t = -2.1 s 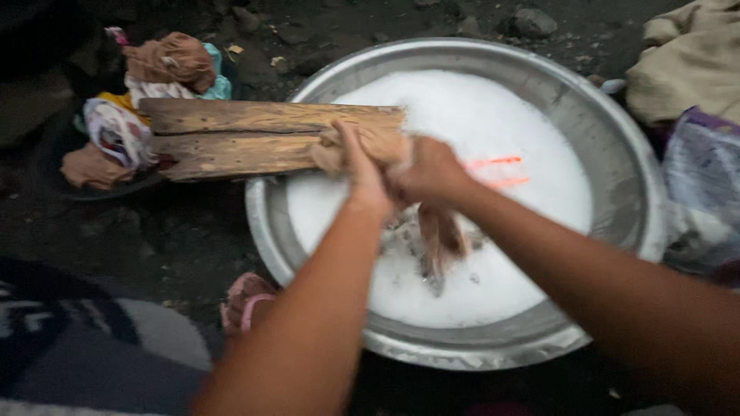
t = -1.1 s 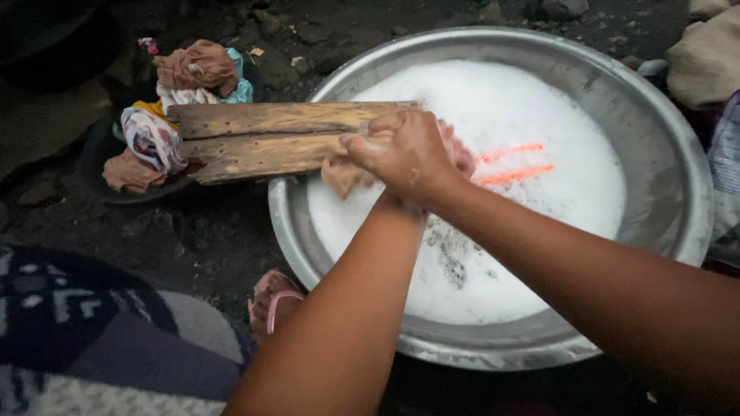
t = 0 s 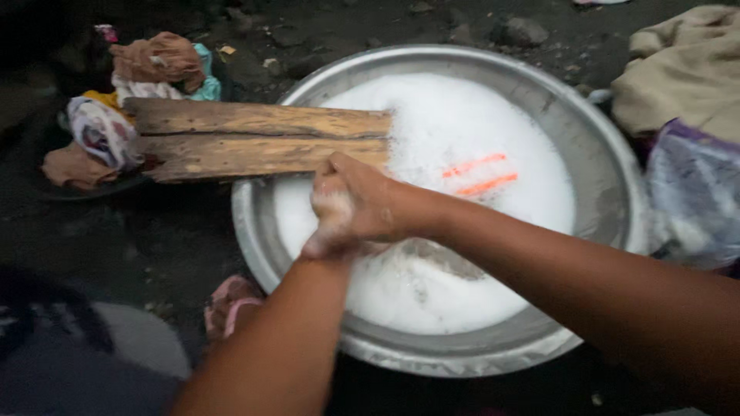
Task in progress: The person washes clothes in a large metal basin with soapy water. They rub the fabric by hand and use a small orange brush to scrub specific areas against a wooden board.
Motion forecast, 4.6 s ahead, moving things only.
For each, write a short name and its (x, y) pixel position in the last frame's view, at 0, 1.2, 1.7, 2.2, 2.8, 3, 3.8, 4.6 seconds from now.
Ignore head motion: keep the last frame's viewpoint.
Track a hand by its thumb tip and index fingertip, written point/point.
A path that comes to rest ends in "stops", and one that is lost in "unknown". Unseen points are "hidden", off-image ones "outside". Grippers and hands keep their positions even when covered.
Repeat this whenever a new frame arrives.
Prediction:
tan garment: (335, 206) (336, 185) (410, 195) (379, 179) (426, 197) (418, 178) (407, 210) (449, 142)
left hand: (382, 175)/(389, 189) (382, 154)/(404, 157) (413, 166)/(416, 184) (383, 193)/(390, 209) (420, 167)/(421, 178) (401, 230)/(399, 207) (397, 101)/(393, 122) (473, 98)/(483, 95)
right hand: (326, 247)/(331, 212) (319, 211)/(339, 195) (429, 172)/(439, 185) (355, 242)/(364, 233) (443, 149)/(439, 154) (436, 104)/(425, 133) (375, 200)/(379, 210) (479, 99)/(410, 145)

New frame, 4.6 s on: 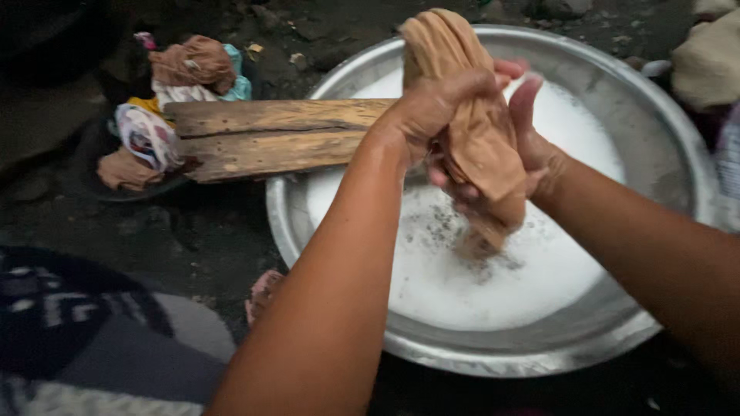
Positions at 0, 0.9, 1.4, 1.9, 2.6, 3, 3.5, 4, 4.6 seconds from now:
tan garment: (474, 133) (445, 139) (417, 132) (389, 141) (398, 154) (391, 173) (429, 209) (411, 164) (448, 190)
left hand: (501, 84)/(513, 80) (473, 80)/(461, 83) (417, 123)/(427, 135) (453, 125)/(462, 139) (436, 185)/(432, 193) (464, 129)/(466, 139) (402, 187)/(380, 188) (407, 149)/(422, 152) (467, 143)/(458, 159)
right hand: (508, 85)/(431, 138) (489, 83)/(425, 134) (451, 69)/(444, 85) (449, 133)/(457, 128) (399, 221)/(412, 215) (407, 125)/(414, 129) (465, 189)/(483, 193) (350, 199)/(365, 200) (460, 159)/(462, 169)

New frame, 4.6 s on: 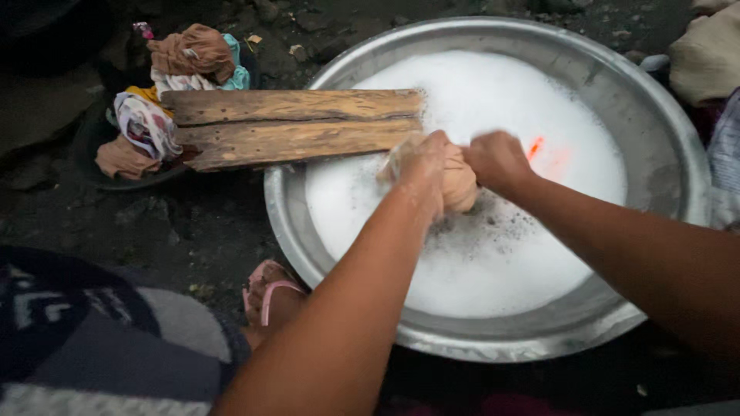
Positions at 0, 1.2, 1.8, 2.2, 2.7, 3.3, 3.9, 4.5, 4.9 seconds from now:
tan garment: (453, 181) (439, 145) (447, 169) (457, 169) (443, 185) (439, 198) (432, 200) (450, 183) (447, 200)
left hand: (473, 133)/(464, 149) (400, 109)/(400, 122) (390, 129)/(367, 143) (467, 143)/(452, 131) (435, 137)/(444, 144) (430, 140)/(435, 138) (427, 131)/(430, 138) (337, 139)/(349, 141) (439, 178)/(428, 178)
right hand: (466, 150)/(467, 160) (493, 82)/(481, 94) (518, 98)/(512, 112) (474, 77)/(460, 72) (457, 144)/(452, 158) (437, 168)/(435, 174) (435, 139)/(434, 145) (572, 111)/(561, 123) (468, 181)/(474, 175)

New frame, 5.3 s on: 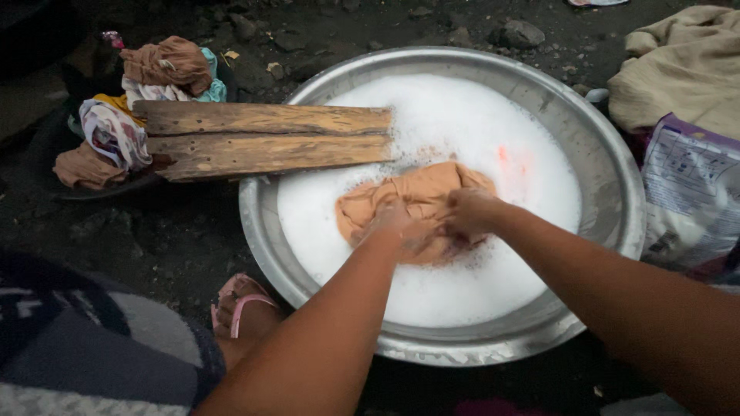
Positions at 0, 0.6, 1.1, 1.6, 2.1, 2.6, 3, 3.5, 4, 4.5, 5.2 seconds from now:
tan garment: (419, 208) (419, 210) (413, 191) (415, 211) (446, 210) (452, 221) (444, 216) (467, 200) (424, 198) (401, 196) (421, 186)
left hand: (438, 226)/(401, 212) (398, 118)/(409, 134) (339, 123)/(344, 136) (426, 222)/(403, 214) (367, 222)/(348, 211) (429, 179)/(415, 178) (451, 217)/(439, 218) (381, 154)/(386, 166) (376, 153)/(371, 157) (430, 219)/(398, 206) (350, 119)/(347, 121)
right hand: (453, 238)/(445, 226) (440, 192)/(444, 187) (461, 144)/(456, 164) (436, 213)/(430, 203) (514, 126)/(508, 140) (472, 180)/(474, 176) (468, 216)/(477, 200) (527, 109)/(526, 137) (501, 151)/(512, 153) (463, 207)/(470, 203) (538, 139)/(530, 140)

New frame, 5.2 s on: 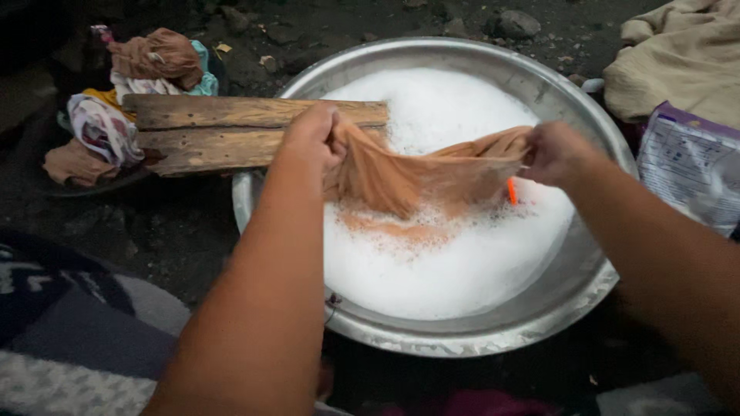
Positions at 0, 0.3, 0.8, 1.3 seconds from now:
tan garment: (410, 179) (422, 194) (402, 206) (389, 187)
left hand: (338, 112)/(336, 115) (326, 194)/(322, 183) (370, 211)/(358, 189) (388, 228)/(386, 214)
right hand: (526, 130)/(519, 131) (532, 151)/(534, 151) (453, 211)/(438, 186) (448, 213)/(443, 212)

